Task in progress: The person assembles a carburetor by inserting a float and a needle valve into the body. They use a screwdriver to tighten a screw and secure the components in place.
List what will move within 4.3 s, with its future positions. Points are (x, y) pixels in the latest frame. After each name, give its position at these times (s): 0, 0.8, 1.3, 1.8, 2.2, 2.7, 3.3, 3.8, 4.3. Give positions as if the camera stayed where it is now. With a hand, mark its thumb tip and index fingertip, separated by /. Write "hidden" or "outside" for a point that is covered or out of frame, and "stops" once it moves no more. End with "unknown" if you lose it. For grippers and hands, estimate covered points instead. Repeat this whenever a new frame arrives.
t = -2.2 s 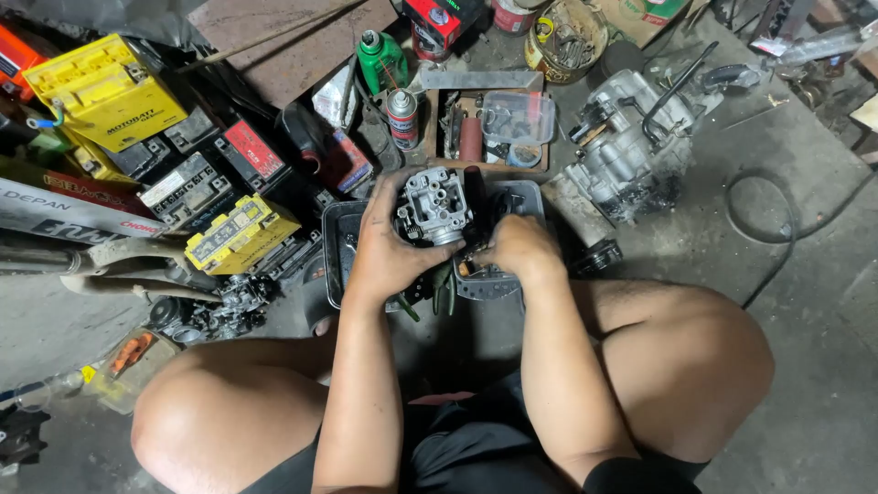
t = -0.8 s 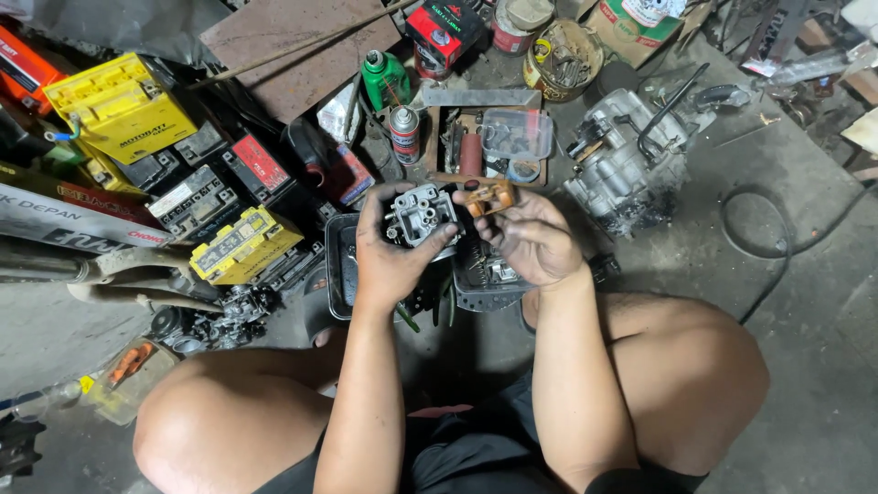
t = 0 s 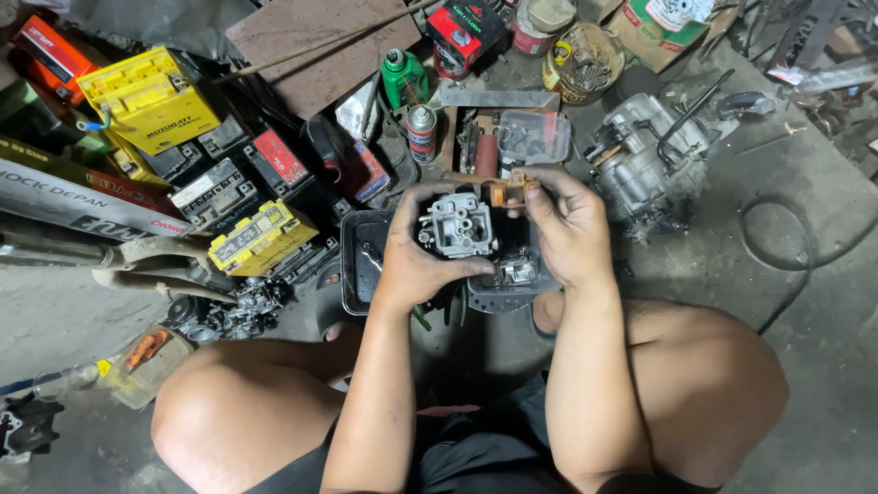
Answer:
silver carburetor body: (458, 226) (467, 221) (450, 218) (437, 213) (462, 226) (466, 227) stops
orange carburetor float: (510, 193) (525, 181) (524, 181) (520, 177) (491, 227) (478, 231) stops
left hand: (494, 271)/(449, 192) (489, 258)/(461, 191) (458, 227)/(430, 176) (466, 250)/(424, 183) (507, 277)/(462, 187) (501, 267)/(463, 200) (500, 263)/(471, 200) (492, 251)/(473, 199) (492, 249)/(472, 200)
right hand: (535, 188)/(525, 170) (550, 181)/(541, 177) (549, 182)/(544, 173) (532, 193)/(538, 170) (507, 242)/(508, 203) (489, 246)/(496, 212) (491, 248)/(500, 216) (493, 251)/(502, 217) (518, 209)/(519, 195)

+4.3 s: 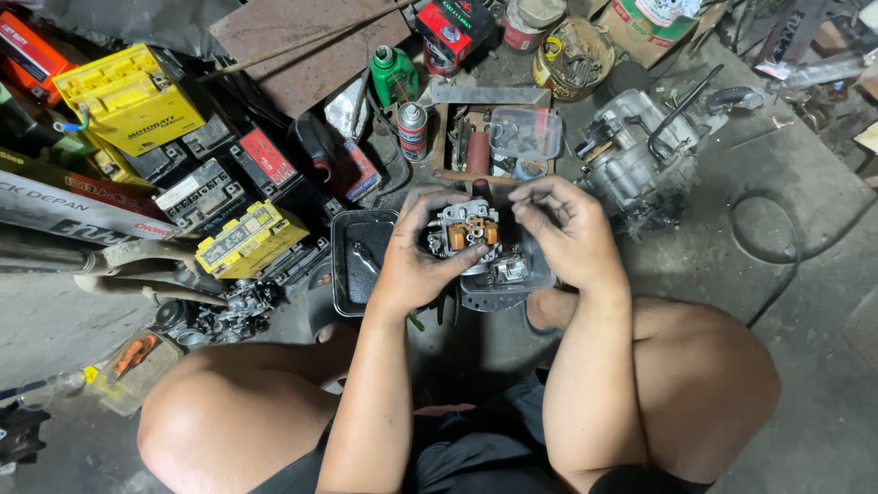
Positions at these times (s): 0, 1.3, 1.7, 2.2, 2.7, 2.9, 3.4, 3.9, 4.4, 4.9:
silver carburetor body: (465, 229) (442, 221) (448, 221) (453, 224) (460, 225) (464, 225) (456, 218) (446, 209) stops
orange carburetor float: (473, 233) (446, 220) (452, 222) (456, 224) (465, 225) (470, 227) (461, 218) (451, 210) stops
red and black screwdriver: (481, 192) (481, 192) (481, 192) (481, 192) (481, 192) (481, 192) (481, 192) (495, 201) (514, 213) (510, 210)
silver carburetor float bowl: (510, 269) (510, 269) (510, 269) (522, 259) stops
left hand: (485, 250)/(463, 200) (461, 234)/(433, 188) (465, 236)/(441, 191) (469, 237)/(445, 194) (475, 238)/(453, 193) (479, 240)/(460, 195) (472, 230)/(450, 187) (464, 222)/(441, 180) (464, 221)/(443, 180) (459, 218)/(436, 176)
right hand: (510, 208)/(512, 194) (516, 259)/(513, 253) (525, 261)/(520, 253) (526, 251)/(527, 243) (524, 260)/(519, 253) (524, 246)/(521, 237) (499, 230)/(498, 190) (496, 221)/(492, 187) (507, 213)/(515, 190) (511, 202)/(523, 177)

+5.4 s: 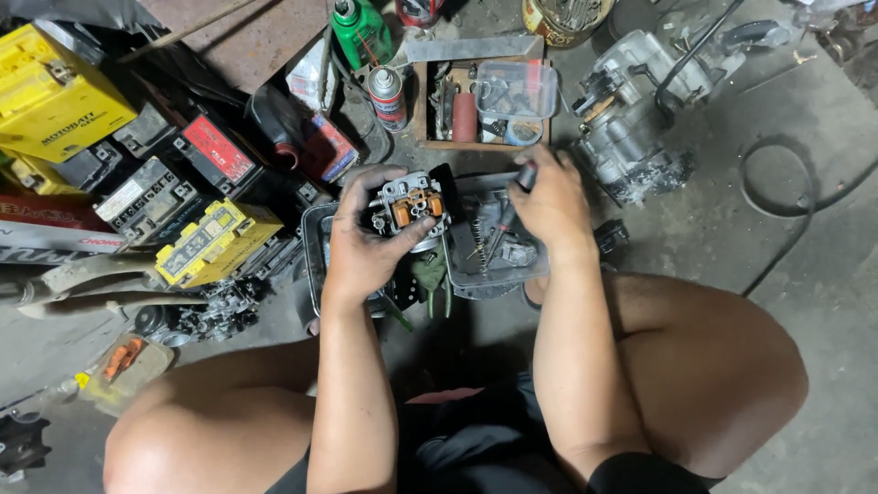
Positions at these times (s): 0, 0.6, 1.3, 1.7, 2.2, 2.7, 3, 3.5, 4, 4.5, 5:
silver carburetor body: (412, 207) (416, 206) (412, 210) (419, 216) stops
orange carburetor float: (417, 209) (422, 207) (419, 210) (425, 215) stops
red and black screwdriver: (512, 206) (517, 205) (528, 186) stops
thin metal float pin: hidden hidden hidden hidden hidden hidden hidden (489, 154) (458, 187) (444, 197) hidden
left hand: (432, 221)/(401, 173) (435, 220)/(407, 173) (433, 224)/(402, 178) (436, 231)/(407, 183) (441, 232)/(411, 183) (443, 233)/(413, 184) (443, 234)/(413, 185) (448, 234)/(414, 181) (448, 235)/(422, 197) (448, 234)/(422, 201) (452, 229)/(426, 194)
right hand: (511, 190)/(518, 166) (519, 176)/(530, 152) (489, 211)/(484, 208) (480, 210)/(474, 218) (483, 209)/(479, 218) (482, 213)/(478, 216) (490, 220)/(482, 210) (497, 147)/(494, 128) (466, 177)/(469, 176) (453, 183)/(457, 188) (444, 193)/(440, 184)

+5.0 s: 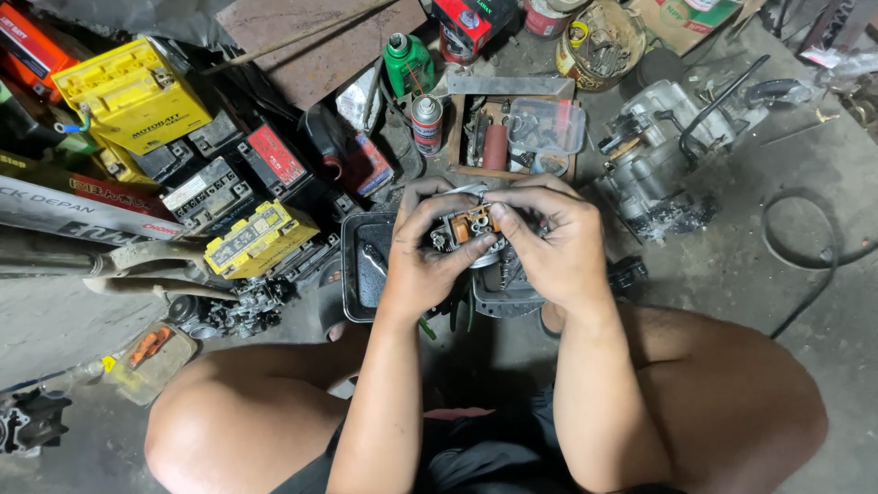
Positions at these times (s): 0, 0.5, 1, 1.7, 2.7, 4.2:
silver carburetor body: (465, 228) (467, 227) (468, 225) (443, 213) (448, 214) (470, 214)
orange carburetor float: (473, 225) (474, 225) (474, 222) (446, 211) (451, 210) (473, 211)
red and black screwdriver: (555, 213) (555, 213) (555, 213) (555, 213) hidden (544, 231)
dark flat bar: hidden hidden hidden (491, 233) (510, 197) (505, 186)
left hand: (492, 238)/(472, 205) (494, 236)/(474, 203) (486, 237)/(465, 201) (463, 219)/(435, 189) (467, 220)/(440, 188) (484, 221)/(467, 191)
right hand: (489, 204)/(486, 195) (492, 207)/(493, 200) (527, 191)/(517, 182) (484, 243)/(493, 240) (506, 215)/(515, 194) (549, 213)/(565, 196)

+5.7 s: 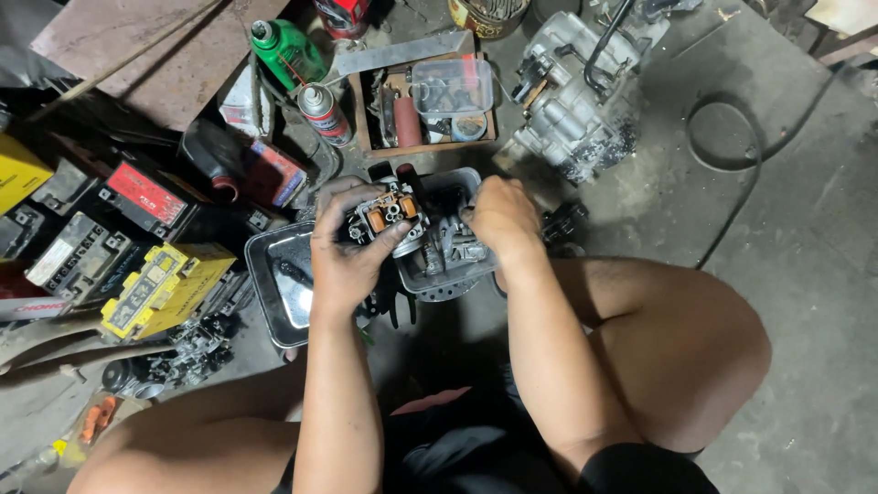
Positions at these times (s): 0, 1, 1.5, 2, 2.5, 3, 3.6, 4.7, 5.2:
silver carburetor float bowl: (468, 247) (468, 247) (463, 245) (478, 175) (457, 249) (418, 258) stops
right hand: (472, 217)/(478, 208) (450, 221)/(450, 218) (480, 222)/(475, 226) (491, 170)/(491, 156) (465, 237)/(458, 227) (428, 268)/(420, 256) (463, 248)/(468, 246) (480, 247)/(467, 242) (467, 224)/(463, 231)

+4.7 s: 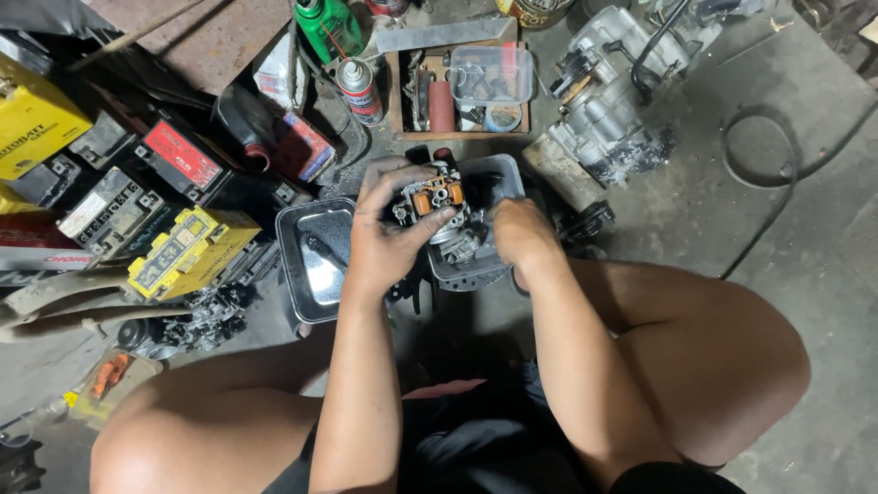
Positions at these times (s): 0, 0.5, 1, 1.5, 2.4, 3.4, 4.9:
silver carburetor body: (434, 203) (436, 202) (433, 204) (434, 215) (416, 235) (422, 235) (435, 243)
orange carburetor float: (438, 198) (440, 198) (439, 200) (441, 210) (424, 234) (431, 235) (444, 243)
small metal screw: hidden hidden hidden (491, 169) (447, 184) (428, 205) (439, 212)
left hand: (452, 209)/(430, 175) (454, 210)/(432, 175) (453, 211)/(433, 176) (457, 226)/(437, 189) (440, 249)/(417, 209) (446, 249)/(411, 201) (454, 261)/(431, 229)
right hand: (514, 240)/(500, 234) (500, 216)/(494, 223) (504, 223)/(501, 226) (501, 169)/(492, 150) (455, 172)/(449, 170) (438, 197)/(433, 198) (442, 211)/(445, 206)

